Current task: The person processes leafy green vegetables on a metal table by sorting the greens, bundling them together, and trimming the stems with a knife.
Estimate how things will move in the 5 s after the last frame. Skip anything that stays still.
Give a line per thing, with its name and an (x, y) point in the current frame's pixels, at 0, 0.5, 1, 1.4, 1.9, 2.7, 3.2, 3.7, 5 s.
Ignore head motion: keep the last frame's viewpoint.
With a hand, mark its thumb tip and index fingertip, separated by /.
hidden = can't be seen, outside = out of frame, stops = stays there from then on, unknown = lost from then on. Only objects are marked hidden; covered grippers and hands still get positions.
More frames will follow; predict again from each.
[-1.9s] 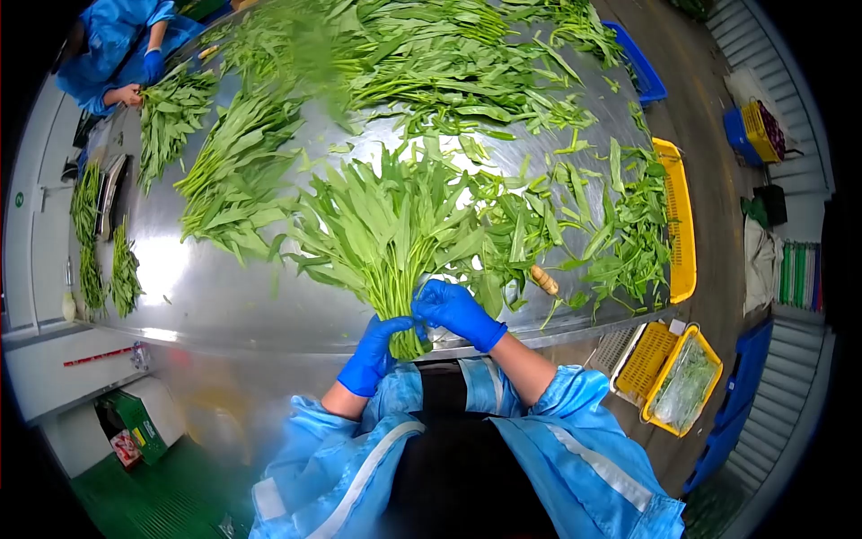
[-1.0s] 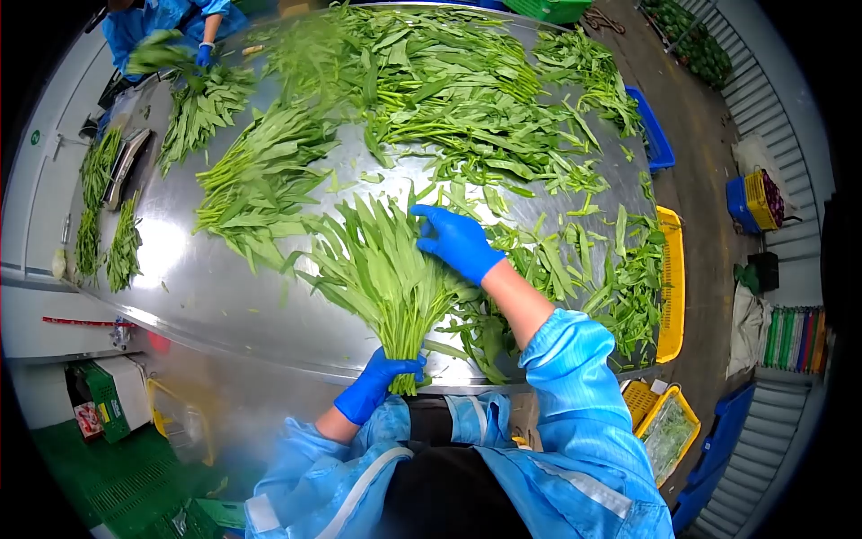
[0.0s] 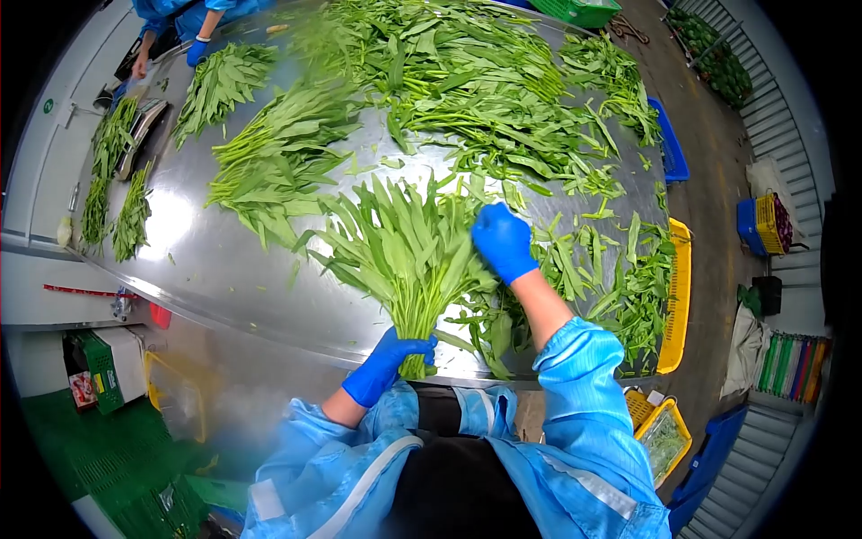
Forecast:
bunch of water spinach: (407, 263) (330, 217) (249, 239) (425, 263) (417, 255) (367, 230) (269, 150) (262, 140) hidden
curved knife with wooden handle: (545, 329) (545, 329) (545, 329) (545, 329) (545, 329) (545, 329) (545, 329) hidden (564, 315)
loose leaf and stem trimmings: (525, 283) (525, 283) (588, 269) (602, 285) (588, 283) (588, 283) (588, 283) (576, 268) (571, 286)
left hand: (429, 346)/(433, 334) (372, 339)/(366, 298) (306, 277)/(295, 257) (342, 300)/(346, 298) (343, 304)/(347, 294) (299, 271)/(289, 222) (214, 178)/(222, 153) (232, 193)/(223, 146) (496, 271)/(487, 239)
right hand: (482, 222)/(484, 223) (408, 347)/(391, 328) (542, 240)/(552, 217) (549, 269)/(560, 243) (442, 322)/(431, 293) (304, 231)/(266, 190) (274, 288)/(254, 261) (468, 205)/(485, 181) (539, 324)/(571, 308)

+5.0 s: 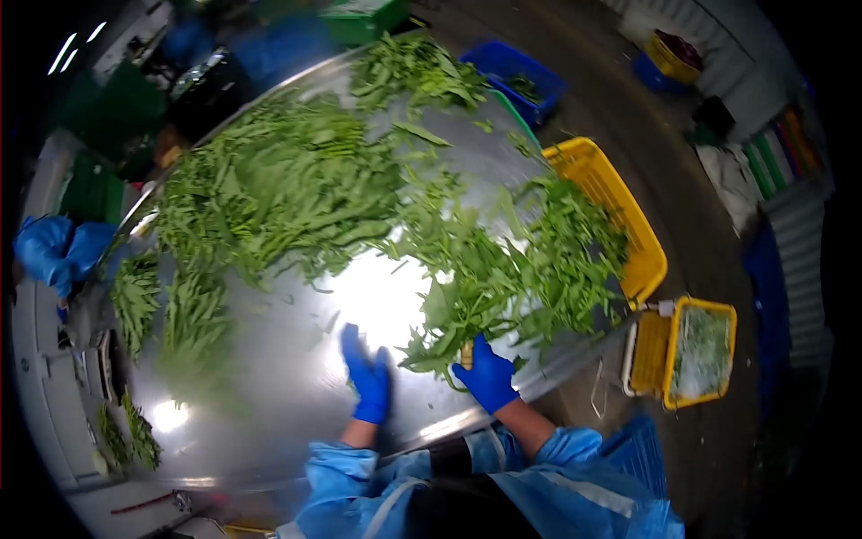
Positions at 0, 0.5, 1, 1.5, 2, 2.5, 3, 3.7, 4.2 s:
bunch of water spinach: hidden hidden (318, 120) (322, 128) (302, 109) (320, 139) (308, 133) (274, 140) (198, 165)
curved knife with wooden handle: (467, 348) (466, 303) (525, 242) (523, 258) (521, 258) (524, 265) (523, 264) (522, 261) (520, 253)
loose leaf and stem trimmings: (485, 296) (489, 269) (532, 233) (540, 243) (537, 242) (538, 244) (537, 242) (533, 236) (532, 226)
left hand: (381, 349)/(355, 330) (409, 312)/(408, 298) (315, 164)/(310, 141) (329, 144)/(330, 109) (295, 123)/(294, 103) (324, 155)/(329, 126) (303, 143)/(305, 119) (267, 144)/(266, 126) (170, 151)/(171, 147)
right hand: (453, 367)/(477, 332) (458, 316)/(455, 311) (519, 255)/(523, 253) (515, 265)/(523, 269) (513, 265)/(520, 262) (517, 273)/(522, 266) (516, 272)/(524, 259) (517, 269)/(521, 260) (516, 263)/(519, 252)

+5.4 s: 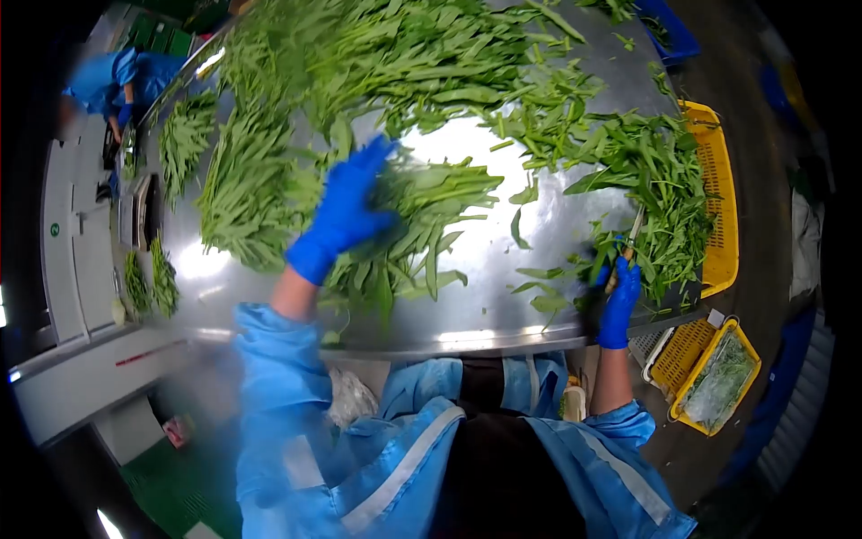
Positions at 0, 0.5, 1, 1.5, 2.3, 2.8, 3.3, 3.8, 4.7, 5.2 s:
bunch of water spinach: (401, 216) (376, 227) (376, 227) (385, 211) (403, 220) (384, 215) (365, 216) (354, 224) (383, 241) (422, 294)
curved knife with wooden handle: (630, 243) (583, 244) (635, 223) (599, 239) (549, 257) (511, 235) (450, 222) (461, 229) (551, 258) (551, 258)
left hand: (392, 212)/(391, 145) (335, 297)/(344, 308) (210, 364)/(214, 351) (450, 244)/(453, 226) (384, 175)/(387, 149) (429, 232)/(406, 154) (425, 230)/(409, 175) (426, 219)/(412, 179) (356, 225)/(349, 205) (388, 302)/(404, 293)
right hand: (621, 260)/(617, 265) (574, 245)/(568, 237) (630, 229)/(626, 211) (587, 261)/(581, 241) (538, 283)/(535, 266) (500, 270)/(508, 246) (446, 261)/(458, 244) (455, 260)/(464, 249) (406, 278)/(422, 259) (437, 301)/(434, 285)

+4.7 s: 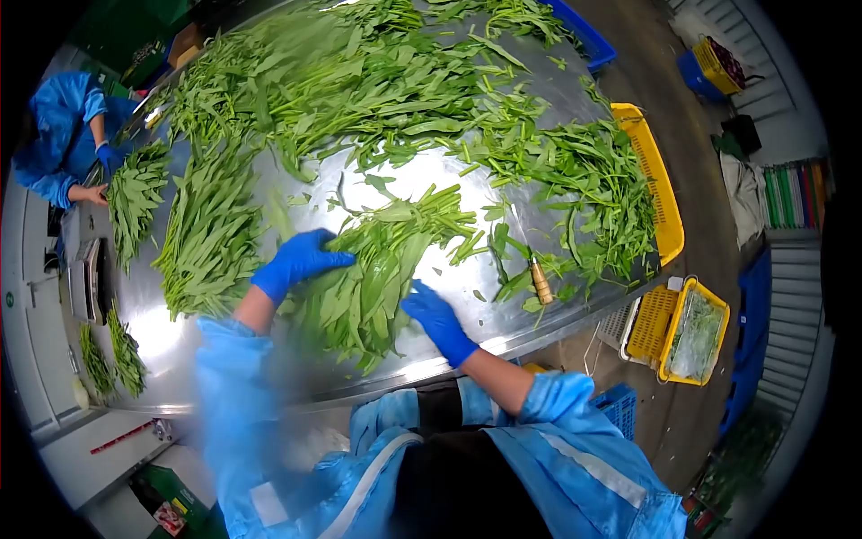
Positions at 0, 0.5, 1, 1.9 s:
bunch of water spinach: (370, 276) (424, 317) (445, 305) (447, 280)
left hand: (351, 260)/(333, 244) (401, 328)/(409, 319) (436, 321)/(445, 311) (429, 293)/(438, 287)
right hand: (407, 305)/(413, 287) (444, 319)/(434, 306) (447, 312)/(441, 299) (447, 293)/(442, 278)

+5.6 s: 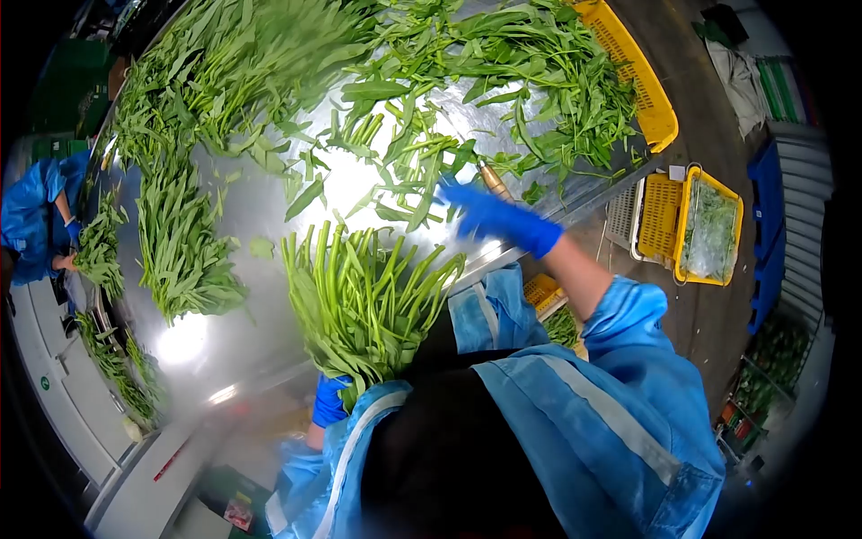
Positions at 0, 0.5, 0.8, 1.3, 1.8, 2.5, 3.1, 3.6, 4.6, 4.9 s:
right hand: (464, 223)/(444, 194) (423, 196)/(411, 148) (403, 250)/(393, 248) (386, 180)/(372, 160) (462, 87)/(467, 117) (382, 247)/(382, 246) (445, 166)/(435, 174) (424, 233)/(418, 235) (409, 297)/(397, 275) (428, 174)/(407, 183)

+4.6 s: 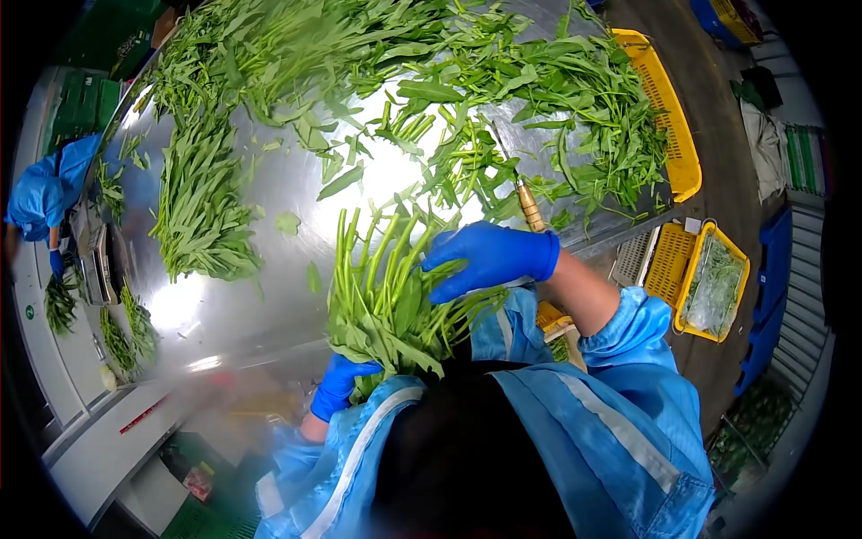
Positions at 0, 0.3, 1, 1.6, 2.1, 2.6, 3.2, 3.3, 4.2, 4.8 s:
bunch of water spinach: (393, 303) (398, 303) (402, 305) (406, 307) (403, 303) (403, 309) (416, 318) (417, 320) (421, 330) (417, 330)
left hand: (375, 364)/(371, 329) (377, 368)/(371, 330) (388, 373)/(380, 329) (385, 369)/(379, 324) (391, 373)/(387, 326) (393, 377)/(389, 326) (405, 386)/(405, 324) (403, 384)/(401, 328) (405, 385)/(403, 329) (381, 360)/(389, 344)
right hand: (442, 294)/(431, 272) (480, 181)/(458, 186) (454, 208)/(452, 200) (466, 182)/(449, 165) (456, 164)/(437, 143) (441, 153)/(419, 157) (413, 237)/(401, 249) (436, 177)/(424, 205) (386, 261)/(383, 265) (400, 276)/(419, 255)

